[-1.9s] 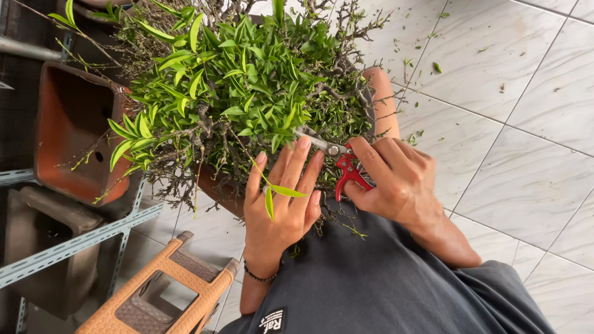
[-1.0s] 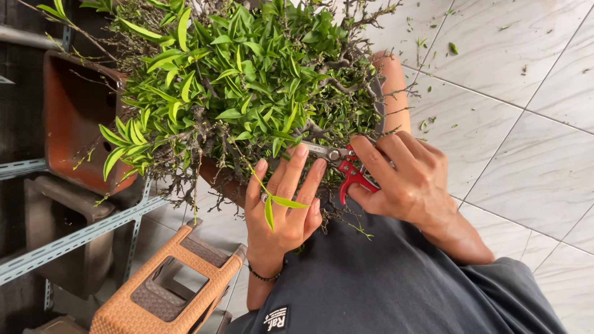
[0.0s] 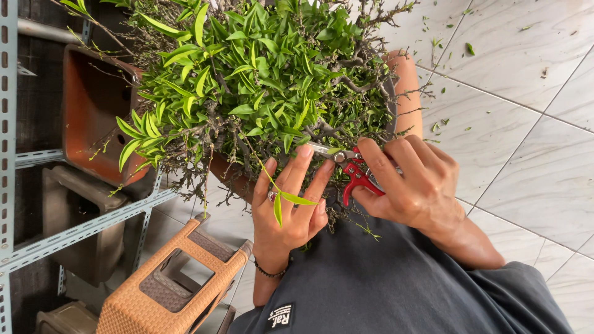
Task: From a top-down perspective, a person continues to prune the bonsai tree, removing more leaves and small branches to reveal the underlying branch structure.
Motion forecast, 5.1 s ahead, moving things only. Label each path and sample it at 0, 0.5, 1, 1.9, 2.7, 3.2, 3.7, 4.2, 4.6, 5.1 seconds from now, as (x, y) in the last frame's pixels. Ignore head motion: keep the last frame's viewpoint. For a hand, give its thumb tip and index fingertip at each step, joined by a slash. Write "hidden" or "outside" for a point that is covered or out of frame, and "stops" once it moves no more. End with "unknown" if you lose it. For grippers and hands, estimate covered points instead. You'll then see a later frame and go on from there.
red-handled pruning shears: (352, 165) (353, 166) (359, 189) (333, 186) (334, 188) (333, 185) (337, 186) (336, 186) (335, 184) (333, 190)
left hand: (322, 209)/(331, 169) (321, 208)/(330, 168) (322, 220)/(331, 180) (314, 218)/(316, 187) (314, 219)/(315, 190) (315, 216)/(316, 186) stops
right hand: (368, 171)/(364, 150) (371, 171)/(367, 152) (359, 206)/(357, 189) (338, 200)/(338, 206) (337, 201)/(344, 213) (337, 198)/(339, 208) (346, 202)/(338, 209) (345, 198)/(334, 207) (343, 194)/(332, 205) (350, 195)/(336, 204)

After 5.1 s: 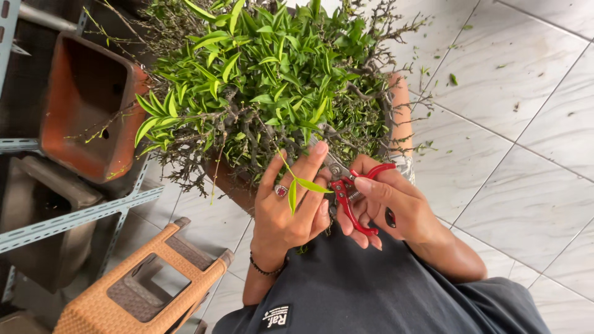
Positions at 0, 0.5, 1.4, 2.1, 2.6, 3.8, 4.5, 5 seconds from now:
left hand: (325, 205)/(331, 178) (328, 202)/(332, 176) (331, 200)/(334, 173) (331, 199)/(335, 171) (334, 196)/(334, 170) (322, 205)/(327, 175) (327, 202)/(332, 176) (331, 203)/(334, 175)
right hand: (362, 186)/(345, 196) (365, 181)/(348, 192) (370, 177)/(353, 190) (369, 176)/(349, 188) (367, 177)/(351, 191) (359, 182)/(347, 197) (367, 177)/(352, 195) (366, 166)/(345, 209)

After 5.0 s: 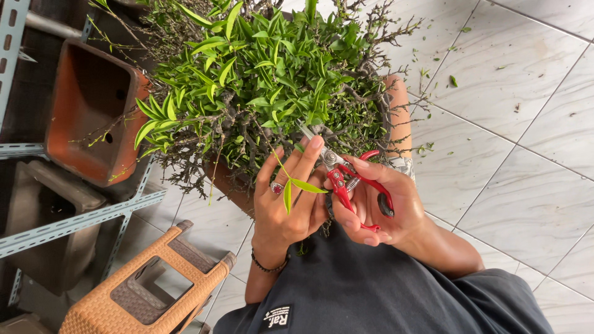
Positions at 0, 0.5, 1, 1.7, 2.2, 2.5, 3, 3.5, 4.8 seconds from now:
red-handled pruning shears: (339, 171) (335, 181) (329, 177) (331, 178) (329, 176) (354, 155) (321, 176) (333, 169) (329, 152)
left hand: (325, 199)/(329, 173) (315, 209)/(324, 181) (312, 209)/(318, 181) (312, 211)/(321, 181) (304, 209)/(312, 180) (309, 208)/(319, 175) (292, 217)/(298, 185) (279, 210)/(284, 174) (295, 193)/(291, 164)
right hand: (360, 164)/(340, 206) (355, 183)/(345, 197) (348, 182)/(337, 196) (354, 180)/(341, 199) (353, 178)/(337, 191) (364, 182)/(356, 144) (337, 188)/(320, 187) (334, 187)/(328, 182) (328, 170)/(335, 164)

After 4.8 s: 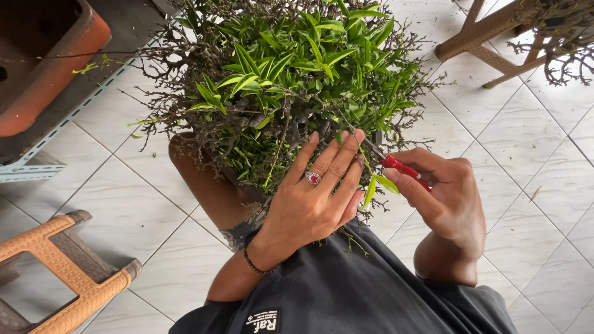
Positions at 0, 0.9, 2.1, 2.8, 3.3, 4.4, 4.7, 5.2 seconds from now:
left hand: (364, 192)/(362, 164) (363, 195)/(359, 170) (361, 197)/(357, 169) (360, 197)/(356, 170) (360, 199)/(358, 173) (371, 197)/(362, 177) (369, 194)/(365, 172) (363, 193)/(360, 170)
right hand: (387, 178)/(389, 174) (394, 190)/(397, 156) (384, 179)/(396, 148) (386, 178)/(397, 148) (393, 187)/(401, 158) (392, 183)/(394, 157) (387, 183)/(399, 153) (383, 179)/(393, 146)

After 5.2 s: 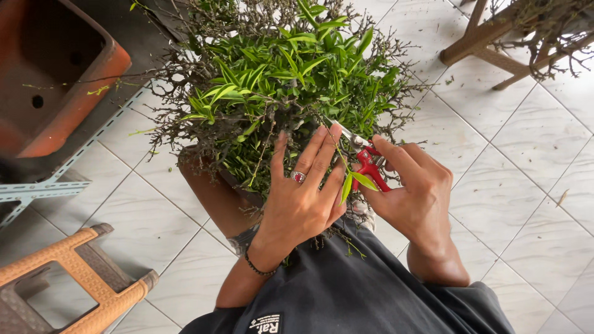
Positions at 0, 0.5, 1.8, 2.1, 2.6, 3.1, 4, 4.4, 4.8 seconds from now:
red-handled pruning shears: (367, 154) (357, 180) (362, 172) (371, 158) stops
left hand: (344, 191)/(343, 169) (336, 209)/(335, 186) (337, 201)/(340, 175) (353, 182)/(362, 156) (344, 184)/(363, 154) (340, 182)/(356, 148) (343, 184)/(363, 149) (343, 187)/(363, 151) (347, 184)/(367, 149)
right hand: (369, 178)/(373, 146) (359, 196)/(356, 210) (359, 192)/(359, 167) (383, 181)/(382, 146) (379, 174)/(363, 180) (373, 165)/(359, 175) (380, 162)/(366, 169) (381, 167)/(369, 171) (377, 159)/(367, 173)

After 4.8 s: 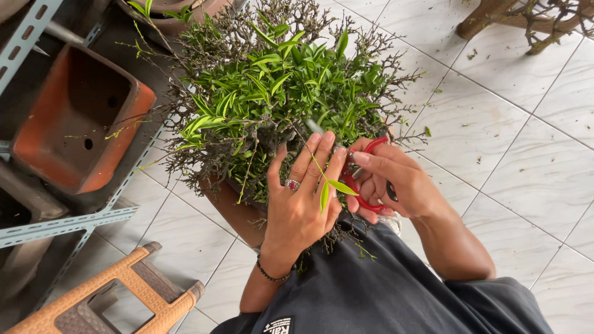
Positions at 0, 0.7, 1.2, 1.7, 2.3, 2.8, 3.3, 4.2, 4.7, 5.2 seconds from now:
red-handled pruning shears: (350, 161) (368, 154) (390, 171) (383, 172) (381, 169) (397, 156) (395, 151) (400, 149) (398, 149) (395, 146)
left hand: (331, 189)/(344, 153) (330, 191)/(348, 161) (329, 187)/(342, 162) (342, 187)/(372, 165) (338, 190)/(365, 163) (335, 189)/(361, 161) (336, 190)/(362, 163) (336, 190)/(361, 164) stops
right hand: (357, 162)/(352, 176) (375, 171)/(357, 158) (392, 191)/(383, 168) (385, 191)/(385, 159) (390, 187)/(383, 158) (390, 177)/(391, 150) (389, 169)/(387, 145) (396, 169)/(394, 146) (394, 171)/(389, 146) (393, 163)/(385, 141)

